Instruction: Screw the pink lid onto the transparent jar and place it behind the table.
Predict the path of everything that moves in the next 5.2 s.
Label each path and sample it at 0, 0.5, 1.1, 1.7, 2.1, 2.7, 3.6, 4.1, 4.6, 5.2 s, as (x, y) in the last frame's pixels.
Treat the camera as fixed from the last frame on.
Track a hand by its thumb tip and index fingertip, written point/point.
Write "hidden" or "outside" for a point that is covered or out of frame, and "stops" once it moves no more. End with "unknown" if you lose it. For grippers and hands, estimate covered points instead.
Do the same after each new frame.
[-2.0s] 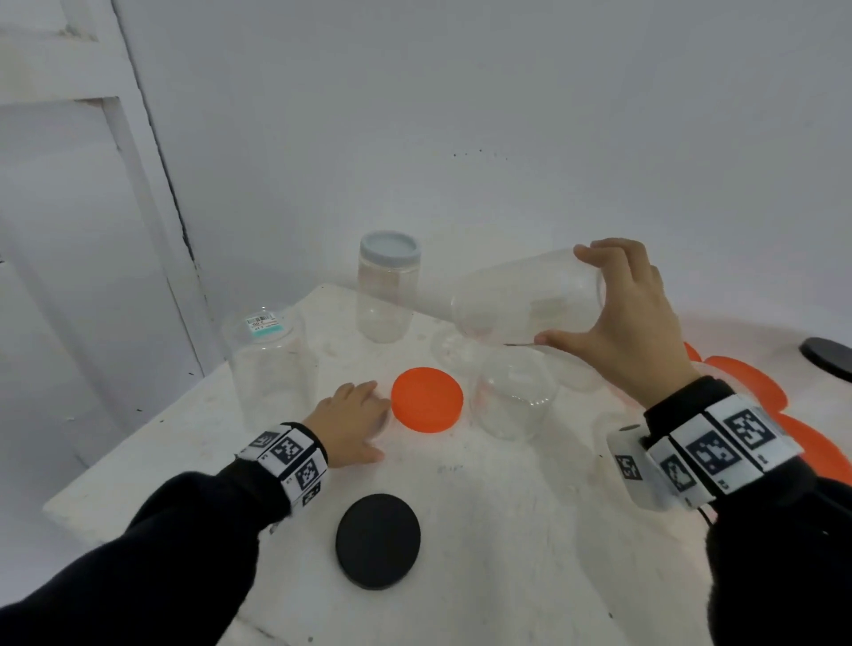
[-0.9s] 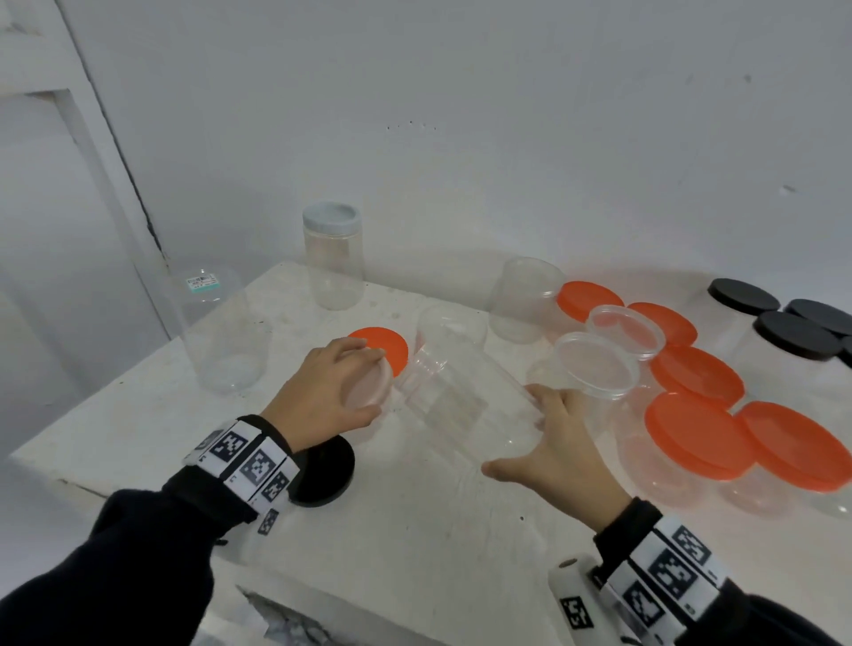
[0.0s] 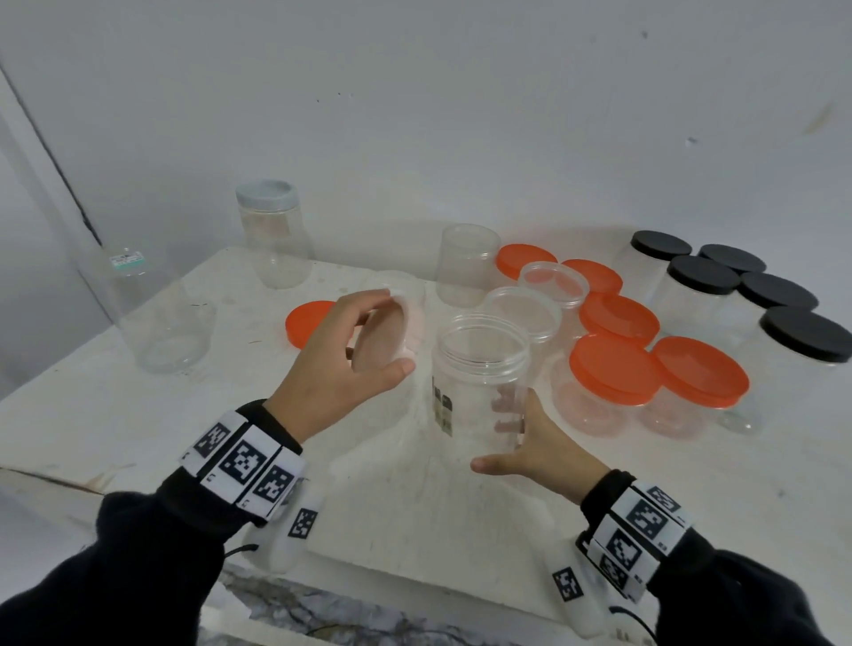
pink lid: (387, 336) (488, 346) (507, 356) (499, 354) (487, 360) (478, 365) (478, 372) (476, 368) (470, 367) (361, 264)
tall transparent jar with dark label: (479, 390) (486, 411) (486, 419) (484, 409) (479, 415) (474, 424) (475, 428) (475, 429) (467, 420) (340, 315)
left hand: (410, 360)/(396, 292) (512, 378)/(509, 312) (531, 396)/(530, 331) (513, 435)/(479, 323) (510, 424)/(482, 345) (483, 424)/(480, 354) (488, 426)/(484, 351) (485, 429)/(483, 351) (499, 427)/(482, 336) (235, 292)/(242, 270)
right hand: (467, 462)/(495, 387) (478, 456)/(499, 375) (480, 456)/(500, 366) (495, 411)/(470, 294) (493, 392)/(438, 325) (504, 402)/(432, 345) (471, 408)/(429, 334) (443, 393)/(427, 335) (435, 381)/(429, 330) (311, 281)/(330, 224)

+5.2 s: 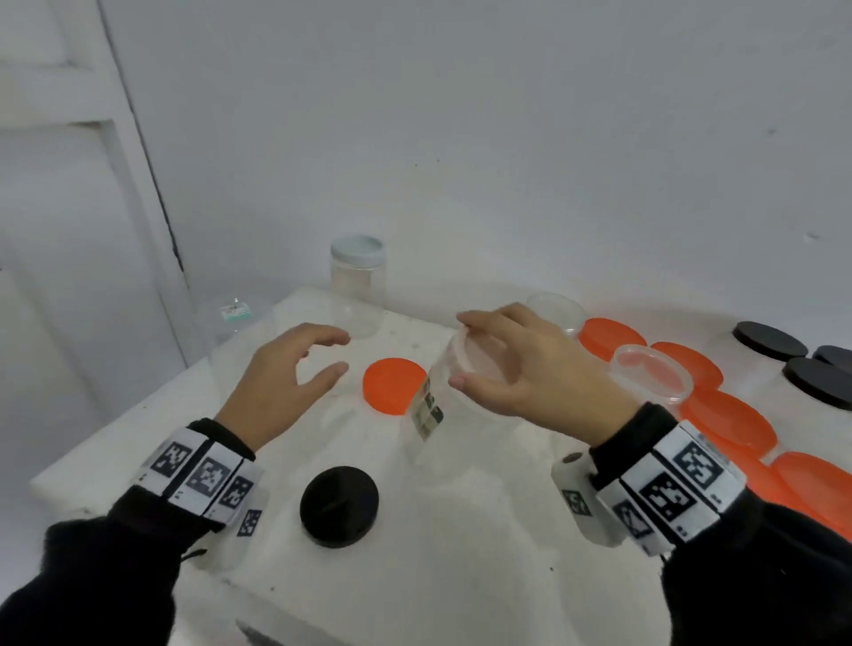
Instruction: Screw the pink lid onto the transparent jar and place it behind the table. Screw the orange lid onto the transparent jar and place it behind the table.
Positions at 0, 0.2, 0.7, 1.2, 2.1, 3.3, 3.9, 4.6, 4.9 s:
pink lid: (487, 357) (439, 287) (412, 278) (407, 272) (411, 263) stops
tall transparent jar with dark label: (450, 402) (405, 327) (397, 314) (402, 312) (406, 306) stops
orange lid: (394, 385) (394, 385) (394, 385) (394, 385) (394, 385) (394, 385) (403, 386) (443, 401) (483, 422)
short transparent jar: (474, 382) (474, 382) hidden hidden hidden (461, 407) (493, 427) (512, 459) (554, 491)
left hand: (347, 366)/(352, 341) (275, 312)/(277, 298) (264, 302)/(268, 302) (259, 303)/(267, 302) (259, 302)/(268, 302) (400, 395)/(416, 365) (400, 421)/(426, 372) (451, 441)/(467, 378) (493, 470)/(504, 393)
right hand: (444, 377)/(453, 309) (398, 292)/(425, 245) (381, 284)/(420, 254) (377, 291)/(417, 252) (387, 291)/(425, 257) (434, 413)/(454, 356) (473, 450)/(517, 385) (504, 507)/(560, 437) (541, 532)/(591, 459)

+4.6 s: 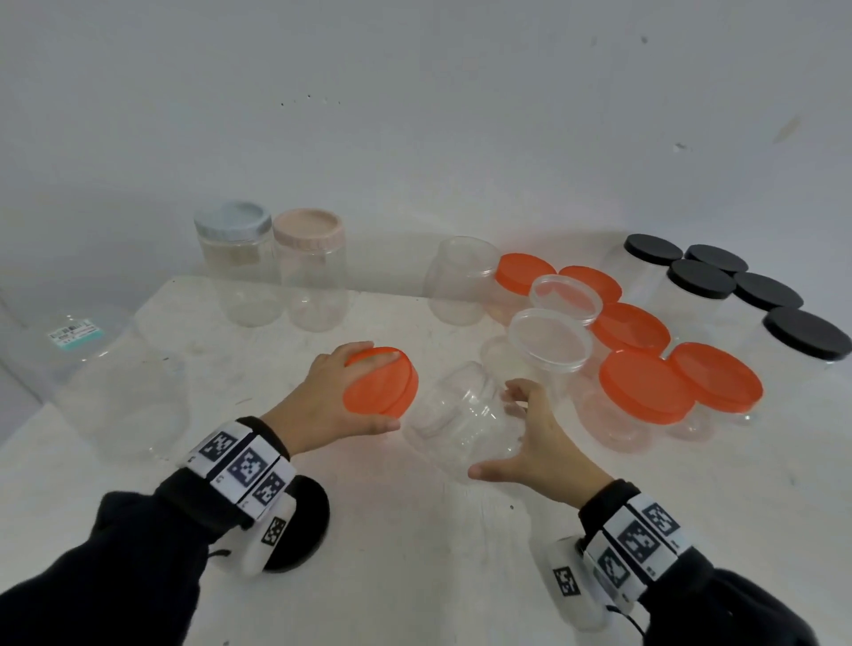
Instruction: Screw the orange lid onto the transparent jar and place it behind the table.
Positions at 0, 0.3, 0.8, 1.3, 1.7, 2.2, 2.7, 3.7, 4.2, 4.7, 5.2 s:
orange lid: (381, 382) (431, 395) (522, 433) (560, 470) (546, 465) (534, 470) (541, 472) (542, 475) (538, 474) stops
short transparent jar: (462, 418) (507, 438) (537, 461) (563, 496) (548, 503) (521, 499) (524, 499) (533, 504) (526, 500) (524, 501) (530, 503)
left hand: (401, 424)/(400, 349) (451, 443)/(443, 357) (542, 493)/(529, 395) (580, 536)/(568, 431) (541, 536)/(502, 396) (526, 523)/(509, 422) (522, 522)/(511, 430) (542, 536)/(524, 428) (524, 533)/(520, 433) (517, 531)/(515, 433) (541, 542)/(524, 442)
right hand: (465, 471)/(503, 384) (504, 483)/(534, 398) (530, 512)/(531, 417) (552, 534)/(550, 439) (574, 535)/(553, 398) (544, 517)/(491, 423) (573, 517)/(484, 446) (559, 530)/(489, 445) (536, 527)/(484, 437) (533, 527)/(476, 437) (526, 533)/(485, 430)

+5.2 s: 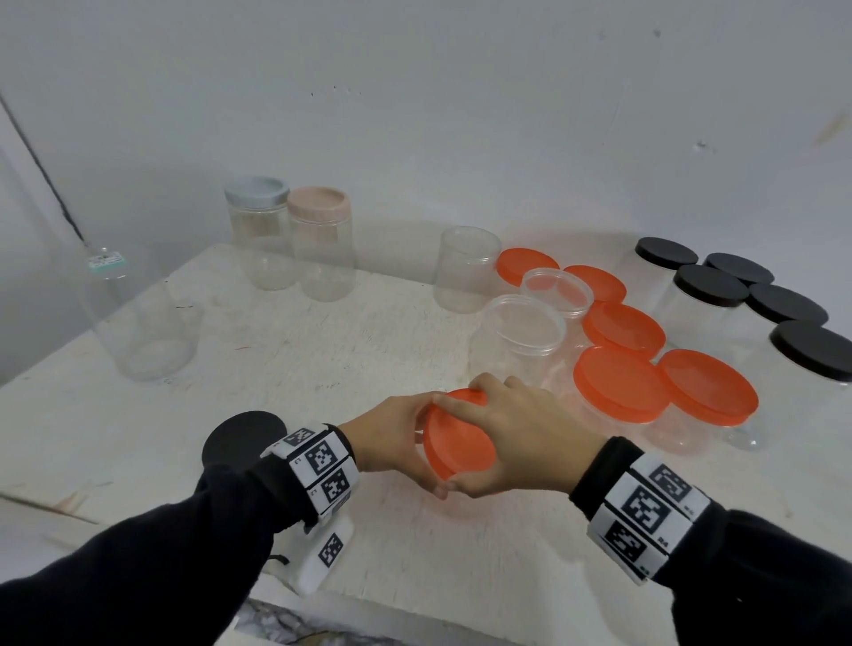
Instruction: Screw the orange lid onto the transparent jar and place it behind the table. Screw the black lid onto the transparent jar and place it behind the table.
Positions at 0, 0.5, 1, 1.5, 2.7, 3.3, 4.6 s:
orange lid: (466, 436) (477, 440) (600, 454) (700, 463) (648, 406) (653, 406) hidden
short transparent jar: (459, 465) (470, 470) (587, 488) (677, 494) (633, 438) (639, 442) hidden
black lid: (242, 440) (242, 440) (242, 440) (242, 440) (242, 440) (249, 462) outside
wide clear jar with orange lid: (614, 398) (614, 398) (614, 398) (629, 406) (570, 370) stops
left hand: (454, 497)/(471, 412) (455, 498)/(470, 418) (569, 482)/(576, 430) (616, 431)/(633, 382) (573, 390)/(590, 347) (332, 455)/(342, 409) (25, 394)/(11, 324)
right hand: (441, 485)/(429, 390) (457, 489)/(440, 395) (588, 511)/(577, 462) (677, 510)/(678, 439) (625, 441)/(631, 389) (593, 421)/(625, 378) (120, 310)/(109, 259)

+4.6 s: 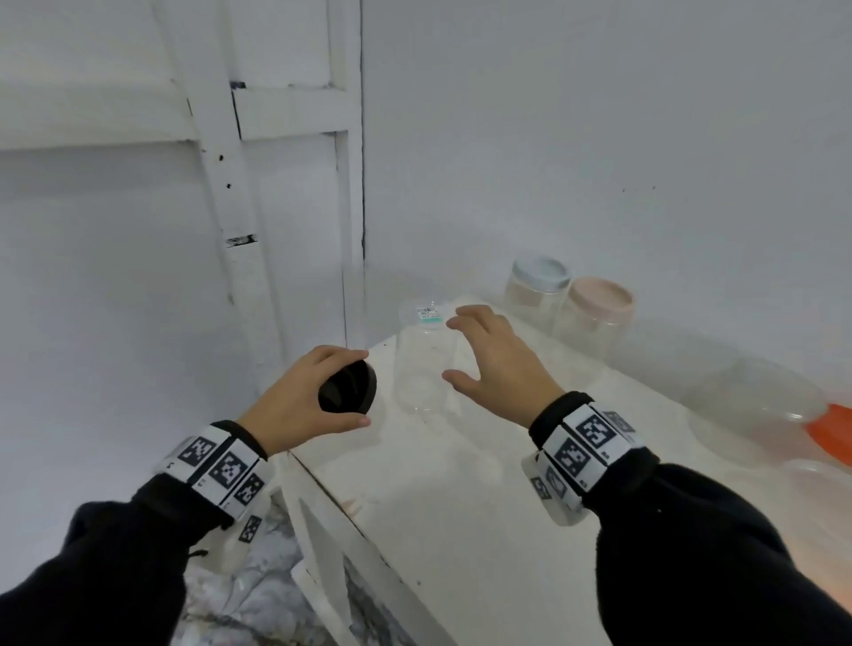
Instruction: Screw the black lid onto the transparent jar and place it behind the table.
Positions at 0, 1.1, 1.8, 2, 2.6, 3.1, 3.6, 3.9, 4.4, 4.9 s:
black lid: (347, 388) (329, 302) (397, 305) (429, 314) (536, 340) (587, 378) (579, 380) (578, 379) (570, 388) (567, 382)
transparent jar with teal sticker: (426, 360) (452, 322) (508, 372) (520, 383) (565, 424) (561, 446) (556, 435) (555, 437) (550, 442) (548, 442)
left hand: (371, 418)/(370, 353) (343, 327)/(356, 281) (408, 330)/(426, 285) (440, 341)/(453, 289) (540, 365)/(563, 325) (591, 397)/(620, 365) (573, 426)/(594, 332) (570, 435)/(573, 352) (567, 434)/(585, 376) (567, 439)/(581, 375)
right hand: (444, 370)/(447, 323) (445, 346)/(477, 294) (489, 403)/(528, 360) (504, 416)/(542, 378) (538, 453)/(579, 415) (540, 455)/(576, 406) (563, 449)/(608, 390) (569, 403)/(575, 332) (577, 415)/(532, 355) (564, 415)/(532, 356)

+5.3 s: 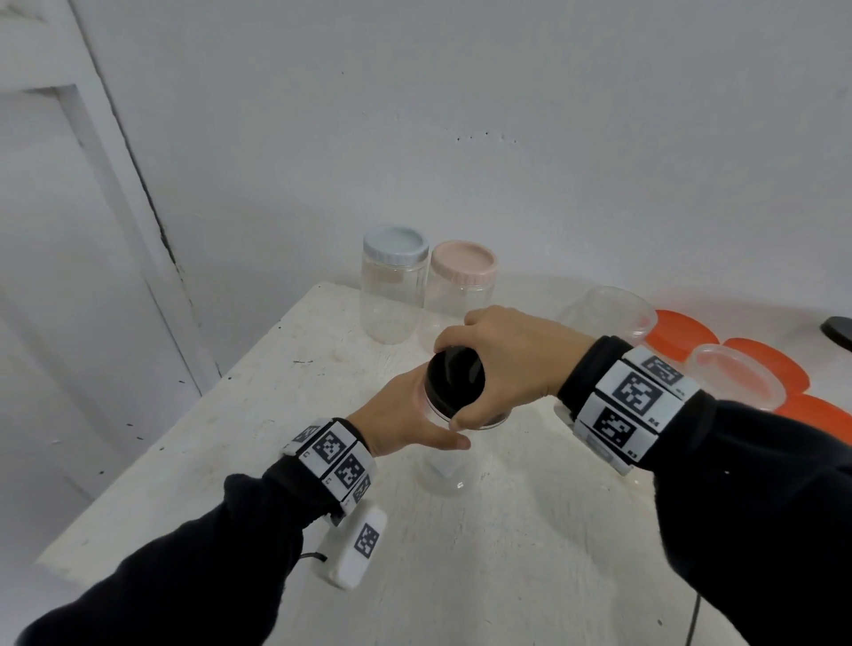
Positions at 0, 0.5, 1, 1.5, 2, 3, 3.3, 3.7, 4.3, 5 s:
black lid: (459, 380) (460, 389) (459, 390) (459, 392) (457, 395) stops
transparent jar with teal sticker: (454, 438) (452, 443) (452, 449) (453, 450) (451, 453) (453, 457) stops
left hand: (475, 445)/(475, 372) (468, 449)/(473, 378) (473, 448)/(477, 379) (474, 452)/(474, 382) (476, 457)/(473, 383) (480, 456)/(473, 383) (482, 457)/(471, 384) (485, 459)/(472, 382) (483, 457)/(470, 383) (489, 465)/(473, 379)
right hand: (446, 421)/(439, 356) (471, 433)/(409, 375) (413, 402)/(469, 371) (432, 423)/(434, 368) (452, 443)/(417, 376) (440, 440)/(425, 373) (464, 457)/(410, 384) (464, 456)/(419, 374) (425, 426)/(425, 362) (438, 439)/(420, 366)

